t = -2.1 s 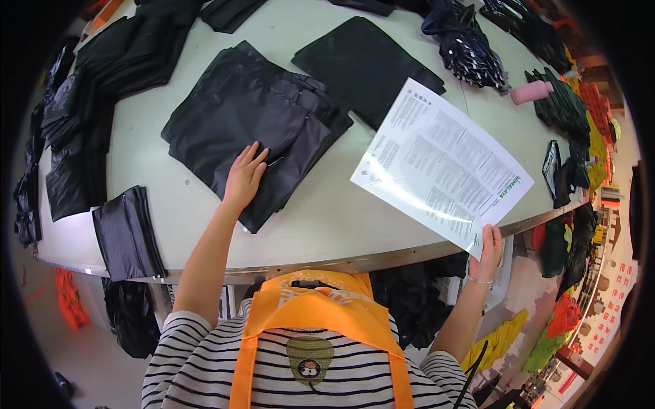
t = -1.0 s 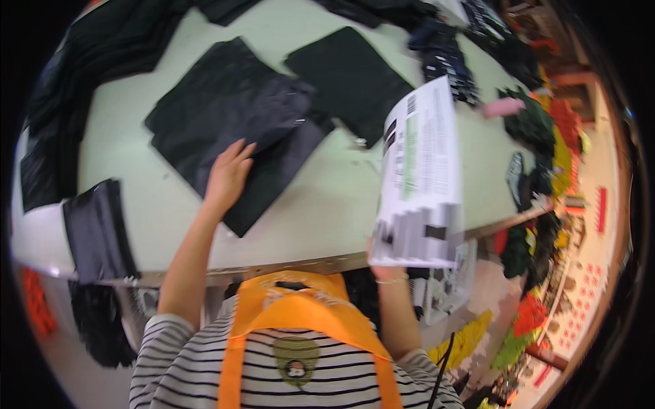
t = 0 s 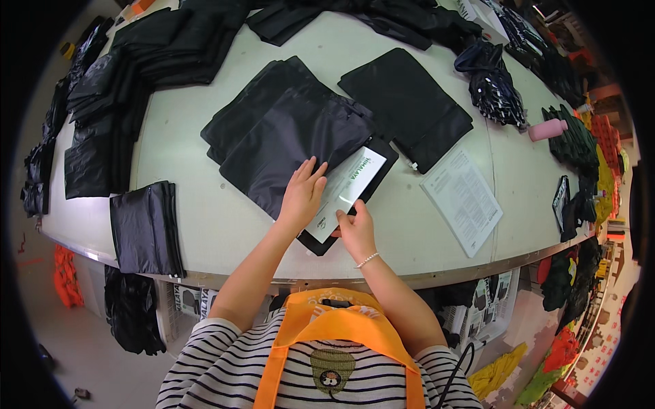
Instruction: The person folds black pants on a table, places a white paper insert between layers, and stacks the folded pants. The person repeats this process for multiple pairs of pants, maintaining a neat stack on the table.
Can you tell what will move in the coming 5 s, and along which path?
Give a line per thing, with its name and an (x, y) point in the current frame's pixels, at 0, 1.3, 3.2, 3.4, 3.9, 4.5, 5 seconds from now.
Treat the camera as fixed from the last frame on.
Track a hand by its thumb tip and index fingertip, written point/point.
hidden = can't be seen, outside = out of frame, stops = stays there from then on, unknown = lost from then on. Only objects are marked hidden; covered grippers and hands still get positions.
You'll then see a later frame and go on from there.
folded black pants: (297, 153) (302, 162) (410, 105) stops
folded black pants: hidden hidden (291, 141) (291, 141) (298, 150) (300, 147) (302, 167)
white printed paper insert: (463, 201) (463, 201) (454, 204) (456, 205) (502, 215) (397, 242) (379, 220)
left hand: (323, 179)/(324, 164) (335, 214)/(346, 188) (327, 190)/(322, 165) (324, 187)/(321, 166) (316, 202)/(314, 178) (319, 190)/(320, 177) (322, 197)/(326, 184)
right hand: (336, 208)/(339, 204) (365, 208)/(379, 206) (472, 242)/(478, 246) (476, 242)/(478, 248) (508, 257)/(506, 251) (448, 275)/(440, 267) (406, 247)/(401, 241)

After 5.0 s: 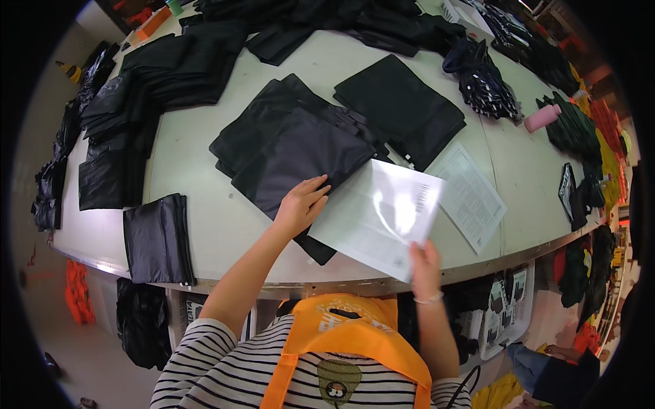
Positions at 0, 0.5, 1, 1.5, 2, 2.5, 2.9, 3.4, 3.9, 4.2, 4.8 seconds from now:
folded black pants: (305, 172) (315, 178) (314, 180) (309, 181) (311, 185) (331, 175) (404, 102) (402, 110) stops
folded black pants: hidden hidden hidden hidden hidden (295, 150) (295, 150) (295, 150) (300, 169) (303, 175) (302, 193)
white printed paper insert: (379, 215) (358, 203) (354, 204) (357, 201) (345, 214) (361, 218) (426, 132) hidden hidden hidden hidden
white printed paper insert: (469, 196) (469, 196) (469, 196) (469, 196) (469, 196) (469, 196) (469, 196) (465, 206) (505, 195) (401, 243) (331, 217)
left hand: (325, 199)/(329, 187) (332, 205)/(336, 194) (330, 205)/(335, 194) (339, 217)/(352, 201) (340, 219)/(350, 197) (324, 204)/(316, 176) (317, 198)/(311, 173) (309, 176)/(296, 156) (300, 194)/(298, 182) (308, 191)/(308, 180) (338, 218)/(336, 205)
right hand: (410, 243)/(405, 239) (343, 213)/(345, 208) (340, 214)/(340, 204) (364, 228)/(364, 225) (374, 212)/(388, 183) (387, 205)/(388, 203) (441, 134)/(444, 130) (486, 243)/(493, 248) (521, 243)/(518, 239) (468, 256)/(462, 254) (341, 215)/(343, 211)

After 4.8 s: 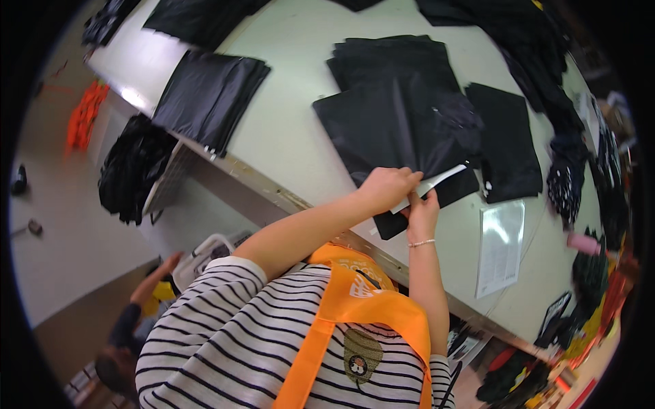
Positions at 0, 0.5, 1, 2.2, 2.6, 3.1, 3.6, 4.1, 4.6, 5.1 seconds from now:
folded black pants: (394, 143) (391, 132) (396, 131) (503, 143) stops
folded black pants: hidden hidden hidden (416, 104) (408, 103) (409, 103) (406, 112) (403, 122) (404, 120) (412, 136)
white printed paper insert: (430, 186) (415, 160) (398, 185) (508, 172) stops
white printed paper insert: (500, 245) (500, 245) (500, 245) (500, 245) (492, 245) (521, 266) (460, 201) (433, 168) (439, 163) (436, 179)
left hand: (409, 186)/(415, 175) (417, 172)/(427, 158) (417, 191)/(426, 182) (411, 145)/(415, 119) (393, 122)/(397, 113) (399, 105)/(398, 102) (420, 142)/(421, 138) (421, 155)/(427, 149) (416, 177)/(434, 166) (410, 163)/(422, 139)
right hand: (412, 187)/(413, 184) (424, 187)/(422, 172) (438, 195)/(448, 192) (517, 184)/(519, 192) (480, 287)/(479, 297) (505, 308)/(503, 305) (454, 240)/(453, 236) (418, 177)/(419, 170) (444, 198)/(445, 195) (423, 194)/(452, 188)

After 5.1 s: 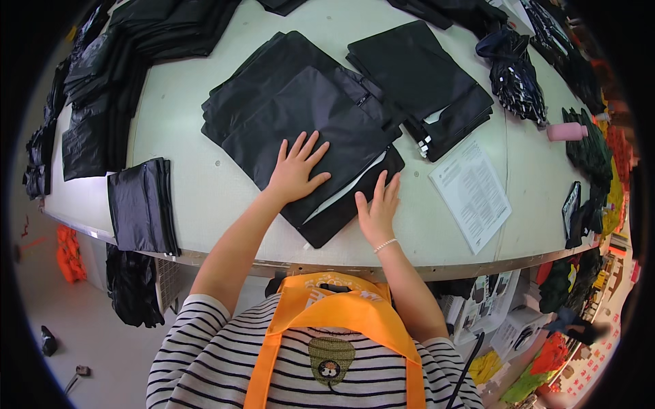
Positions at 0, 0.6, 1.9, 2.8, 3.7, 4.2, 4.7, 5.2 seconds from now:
folded black pants: (312, 148) (410, 84) (424, 78) (424, 78) (424, 78) (424, 78) hidden hidden
folded black pants: hidden (289, 107) (300, 120) (272, 126) (291, 138) (323, 147) (435, 69) (426, 78)
white printed paper insert: (350, 184) (436, 129) hidden hidden hidden hidden hidden hidden
white printed paper insert: (472, 194) (472, 194) (509, 205) (364, 169) (333, 175) (402, 128) (452, 98) (439, 101)
left hand: (327, 172)/(327, 142) (304, 145)/(300, 117) (297, 138)/(295, 135) (300, 150)/(300, 141) (333, 176)/(345, 156) (330, 173)/(331, 151) (325, 153)/(316, 129) (306, 147)/(303, 144)
right hand: (355, 195)/(383, 171) (446, 125)/(446, 123) (527, 241)/(523, 237) (412, 190)/(405, 183) (361, 183)/(352, 179) (355, 188)/(357, 186) (456, 104)/(458, 108) (482, 238)/(485, 242)

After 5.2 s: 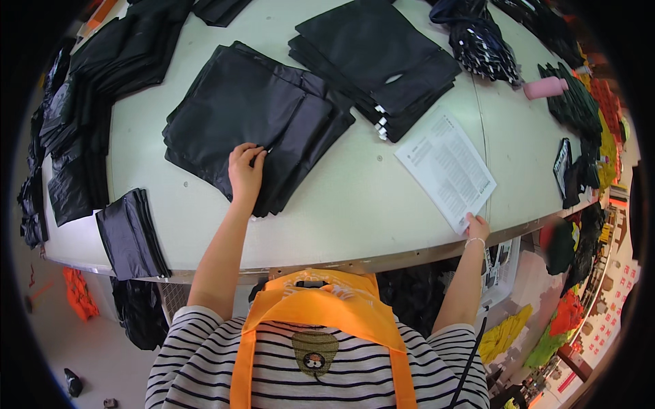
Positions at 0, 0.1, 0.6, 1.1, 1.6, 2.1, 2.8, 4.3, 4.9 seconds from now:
folded black pants: (251, 125) (250, 127) (247, 143) (239, 143) (235, 149) (244, 146) (251, 140) (278, 128) (376, 55)
white printed paper insert: (446, 171) (442, 171) (490, 185) (341, 186) (300, 171) (300, 169) (290, 167) hidden hidden
left hand: (262, 154)/(258, 151) (261, 155)/(257, 152) (258, 159)/(255, 154) (278, 173)/(275, 166) (280, 166)/(277, 159) (283, 168)/(281, 162) (294, 174)/(305, 153) (325, 213)/(325, 169) (286, 164)/(271, 133)
right hand: (468, 210)/(473, 214) (466, 212)/(468, 216) (516, 231)/(513, 224) (401, 204)/(394, 199) (326, 184)/(324, 180) (308, 180)/(302, 177) (324, 174)/(323, 174) (329, 167)/(332, 171) (415, 87)/(418, 89)

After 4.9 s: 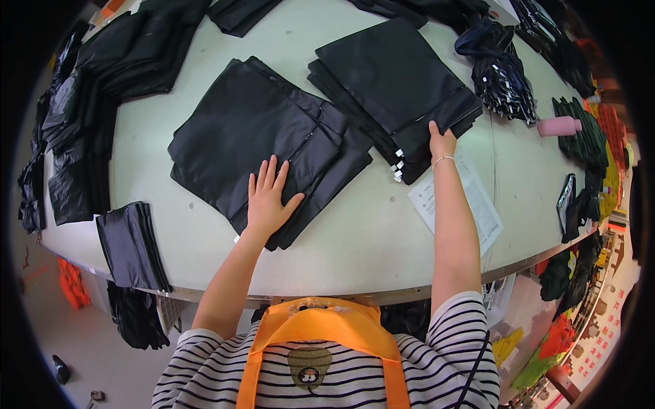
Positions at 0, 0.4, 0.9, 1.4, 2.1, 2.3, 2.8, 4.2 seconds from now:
folded black pants: (264, 151) (269, 170) (278, 174) (271, 171) (263, 184) (262, 183) (261, 185) (269, 190)
white printed paper insert: (473, 207) (453, 207) (500, 220) (362, 264) (313, 211) (312, 209) (312, 212) (327, 216)
left hand: (298, 195)/(285, 162) (312, 226)/(300, 195) (287, 203)/(283, 185) (283, 192)/(284, 182) (292, 195)/(292, 186) (289, 193)/(292, 184) (309, 212)/(319, 191) (319, 219)/(330, 191)
right hand: (434, 121)/(436, 123) (474, 243)/(482, 244) (511, 256)/(504, 254) (421, 275)/(414, 270) (307, 212)/(310, 209) (304, 211)/(306, 207) (337, 210)/(332, 204) (352, 196)/(356, 189)

